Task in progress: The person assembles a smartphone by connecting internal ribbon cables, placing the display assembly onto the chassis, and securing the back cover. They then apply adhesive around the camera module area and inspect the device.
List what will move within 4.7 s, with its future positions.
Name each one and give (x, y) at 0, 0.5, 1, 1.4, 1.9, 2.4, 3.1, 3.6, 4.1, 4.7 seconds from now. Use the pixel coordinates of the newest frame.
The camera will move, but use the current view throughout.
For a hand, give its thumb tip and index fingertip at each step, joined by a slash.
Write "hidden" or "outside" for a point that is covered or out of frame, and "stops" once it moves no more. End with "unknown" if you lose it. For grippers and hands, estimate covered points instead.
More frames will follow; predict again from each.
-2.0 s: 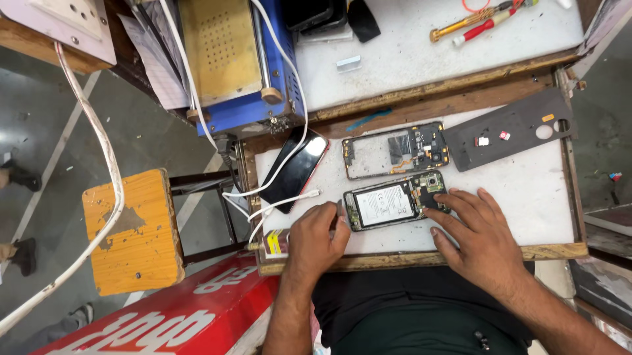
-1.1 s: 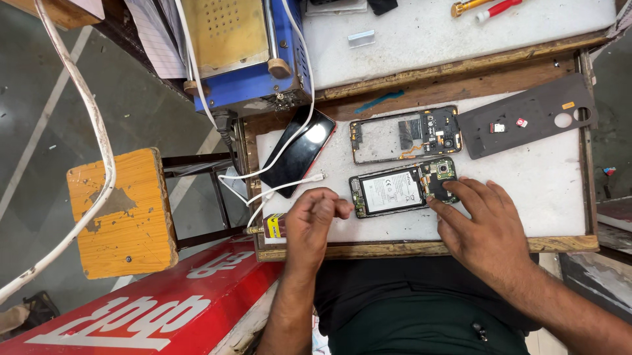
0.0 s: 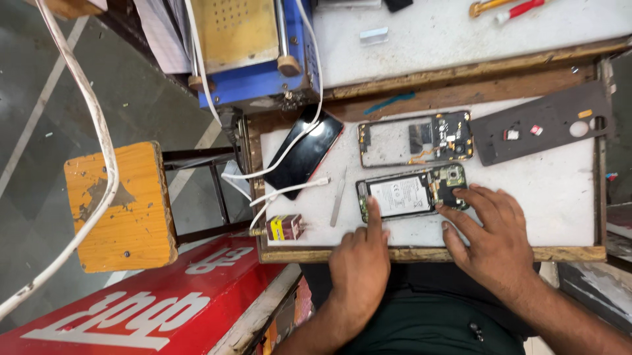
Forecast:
left hand: (388, 233)/(367, 198) (394, 237)/(369, 204) (398, 231)/(379, 189) (403, 237)/(392, 192) outside outside outside outside unknown
right hand: (446, 227)/(443, 208) (445, 225)/(441, 206) (455, 218)/(463, 199) (459, 216)/(458, 196) (465, 211)/(467, 198) (466, 210)/(468, 194) (463, 210)/(465, 195) stops

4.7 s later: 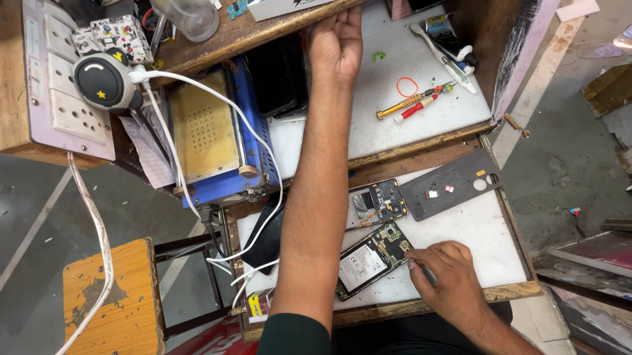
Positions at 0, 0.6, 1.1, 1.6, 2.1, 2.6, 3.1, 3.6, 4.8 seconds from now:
small translucent tape strip: hidden hidden (355, 221) (380, 315) (385, 298) (384, 294) (386, 299) (383, 297) (390, 305)
left hand: outside (334, 18)/(330, 4) (352, 219)/(354, 214) (369, 313)/(361, 291) (381, 304)/(378, 295) (376, 293)/(375, 287) (370, 295)/(368, 291) (381, 305)/(365, 278) (387, 313)/(386, 309)
right hand: (412, 266)/(409, 255) (412, 267)/(410, 256) (420, 271)/(418, 260) (391, 325)/(391, 312) (392, 305)/(390, 290) (395, 305)/(391, 292) (391, 311)/(391, 291) (395, 303)/(395, 291) (394, 309)/(391, 310)

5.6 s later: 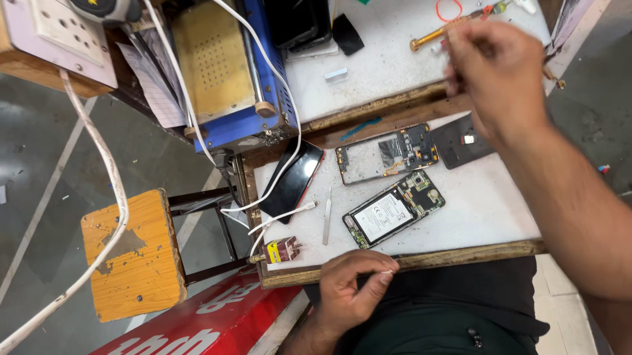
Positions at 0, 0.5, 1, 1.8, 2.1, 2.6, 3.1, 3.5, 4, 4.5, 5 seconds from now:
small translucent tape strip: (393, 270) (383, 263) (378, 226) (401, 219) (405, 224) (410, 225) (392, 224) (394, 224) (414, 236) (415, 246) (422, 242)
left hand: (389, 273)/(387, 269) (384, 266)/(382, 261) (373, 229)/(380, 223) (397, 239)/(402, 217) (393, 234)/(401, 217) (404, 241)/(409, 222) (390, 231)/(392, 220) (391, 229)/(394, 221) (412, 240)/(413, 230) (412, 242)/(412, 238) (417, 248)/(413, 238)

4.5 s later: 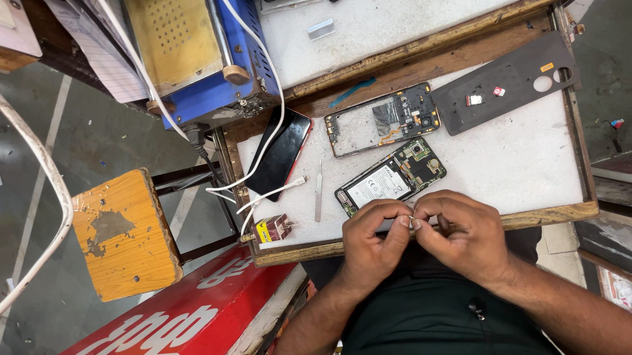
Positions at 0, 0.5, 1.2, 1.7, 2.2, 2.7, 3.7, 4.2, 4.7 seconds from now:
small translucent tape strip: (411, 221) (418, 216) (418, 220) (417, 217) (415, 227) (411, 219) (410, 168) (410, 168) (393, 168)
left hand: (408, 217)/(408, 212) (413, 223)/(409, 212) (413, 219)/(412, 211) (409, 218)/(408, 214) (410, 228)/(408, 223) (393, 217)/(391, 203) (405, 166)/(399, 165) (406, 166)/(397, 164) (378, 168)/(371, 165)
right hand: (418, 222)/(419, 214) (428, 221)/(427, 216) (426, 226)/(426, 220) (419, 229)/(416, 205) (419, 229)/(420, 224) (423, 225)/(424, 220) (427, 193)/(417, 173) (421, 193)/(414, 170) (422, 194)/(412, 170)

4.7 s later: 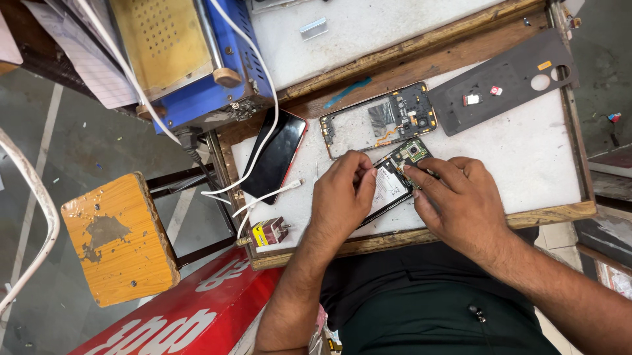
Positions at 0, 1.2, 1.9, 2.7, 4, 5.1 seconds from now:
black phone midframe with camera housing: (377, 120) (377, 120) (377, 120) (377, 120) (424, 174) (392, 134)
small translucent tape strip: (389, 170) (391, 157) hidden hidden hidden hidden
left hand: (374, 170)/(367, 166) (377, 174)/(373, 169) (408, 196)/(404, 169) (378, 156)/(387, 144) (338, 181)/(346, 167) (354, 196)/(351, 181)
right hand: (419, 196)/(409, 171) (418, 164)/(421, 155) (452, 171)/(458, 172) (420, 192)/(414, 175) (451, 150)/(450, 139) (446, 145)/(447, 110)

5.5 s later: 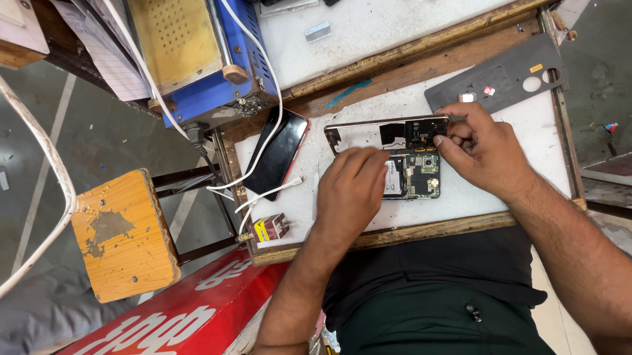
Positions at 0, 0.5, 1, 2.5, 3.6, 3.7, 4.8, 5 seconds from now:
black phone midframe with camera housing: (386, 135) (382, 138) (378, 148) (374, 150) (376, 154) (376, 152) (394, 178) (393, 179)
left hand: (382, 169)/(383, 155) (393, 162)/(401, 151) (392, 177)/(401, 164) (393, 177)/(403, 167) (402, 185)/(402, 173) (402, 188)/(402, 175) (347, 194)/(331, 169) (344, 189)/(332, 166)
right hand: (440, 142)/(444, 112) (437, 146)/(444, 121) (434, 150)/(442, 129) (434, 154)/(442, 133) (434, 155)/(440, 136) (433, 156)/(438, 137) (438, 207)/(429, 170) (434, 209)/(430, 168)

